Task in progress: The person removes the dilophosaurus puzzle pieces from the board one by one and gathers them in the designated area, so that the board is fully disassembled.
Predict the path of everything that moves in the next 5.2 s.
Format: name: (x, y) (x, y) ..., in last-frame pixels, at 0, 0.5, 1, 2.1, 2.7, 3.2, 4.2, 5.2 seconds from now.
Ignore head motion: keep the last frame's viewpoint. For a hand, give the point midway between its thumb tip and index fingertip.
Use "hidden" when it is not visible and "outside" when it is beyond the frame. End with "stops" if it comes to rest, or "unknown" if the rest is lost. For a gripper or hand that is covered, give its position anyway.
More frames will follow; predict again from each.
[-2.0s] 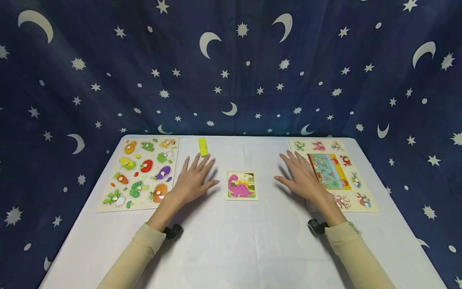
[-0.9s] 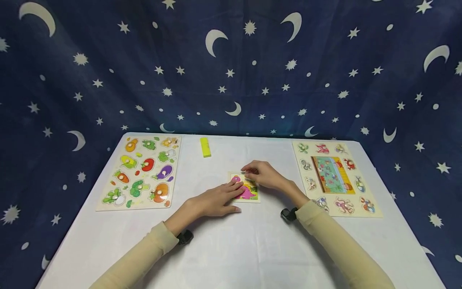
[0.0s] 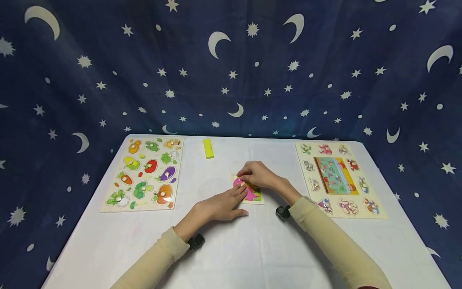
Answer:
pink dinosaur head puzzle piece: (239, 181) (239, 180) (239, 179) (256, 173) (272, 176) (274, 177) hidden hidden
right hand: (241, 178) (241, 178) (241, 177) (258, 170) (275, 173) (276, 175) (257, 176) (249, 178)

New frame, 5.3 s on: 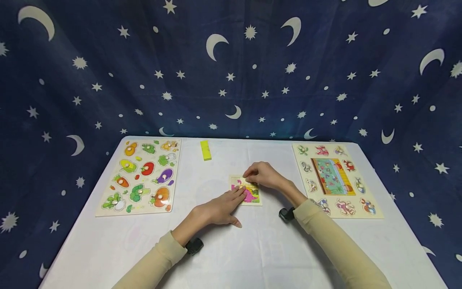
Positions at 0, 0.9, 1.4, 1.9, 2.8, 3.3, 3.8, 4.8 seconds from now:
pale yellow sky puzzle piece: (245, 182) (246, 181) (249, 178) (260, 178) (283, 179) (284, 179) (283, 180) hidden
right hand: (247, 180) (247, 179) (249, 177) (262, 176) (285, 177) (285, 176) (285, 176) (258, 179)

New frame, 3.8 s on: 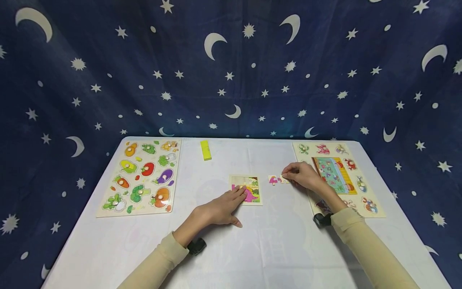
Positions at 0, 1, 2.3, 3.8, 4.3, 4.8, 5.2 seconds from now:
green treetop corner puzzle piece: (253, 181) (253, 181) (255, 180) (253, 180) (257, 179) (270, 179) (284, 180)
right hand: (285, 175) (258, 178) (254, 184) (254, 180) (257, 177) (271, 175) (286, 175)

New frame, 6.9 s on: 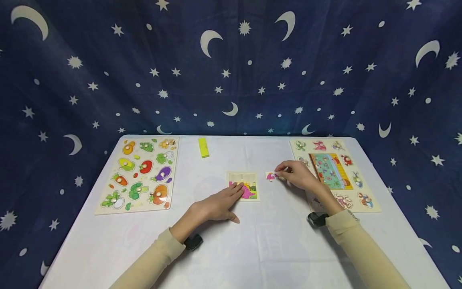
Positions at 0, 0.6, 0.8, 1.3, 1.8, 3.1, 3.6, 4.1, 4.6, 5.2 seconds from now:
right hand: (279, 174) (257, 177) (251, 179) (241, 183) (234, 185) (231, 185) (232, 185) (232, 184) (232, 185) (235, 182)

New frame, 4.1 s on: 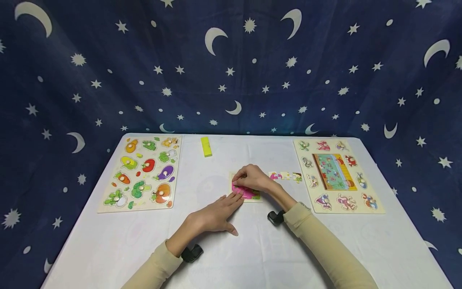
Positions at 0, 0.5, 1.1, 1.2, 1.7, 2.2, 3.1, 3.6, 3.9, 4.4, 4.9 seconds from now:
pink dinosaur neck puzzle piece: (237, 187) (237, 187) (237, 184) (239, 183) (263, 183) (277, 185) hidden hidden hidden hidden hidden
right hand: (235, 184) (235, 185) (238, 182) (240, 181) (264, 180) (280, 183) (264, 183) (250, 183) stops

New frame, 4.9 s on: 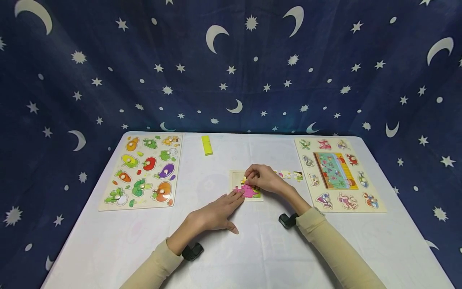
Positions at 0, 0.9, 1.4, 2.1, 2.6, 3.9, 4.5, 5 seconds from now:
pink dinosaur back puzzle piece: (247, 185) (262, 184) (279, 185) (292, 185) (289, 185) hidden hidden hidden
right hand: (248, 181) (264, 178) (282, 181) (295, 181) (294, 182) (255, 185) stops

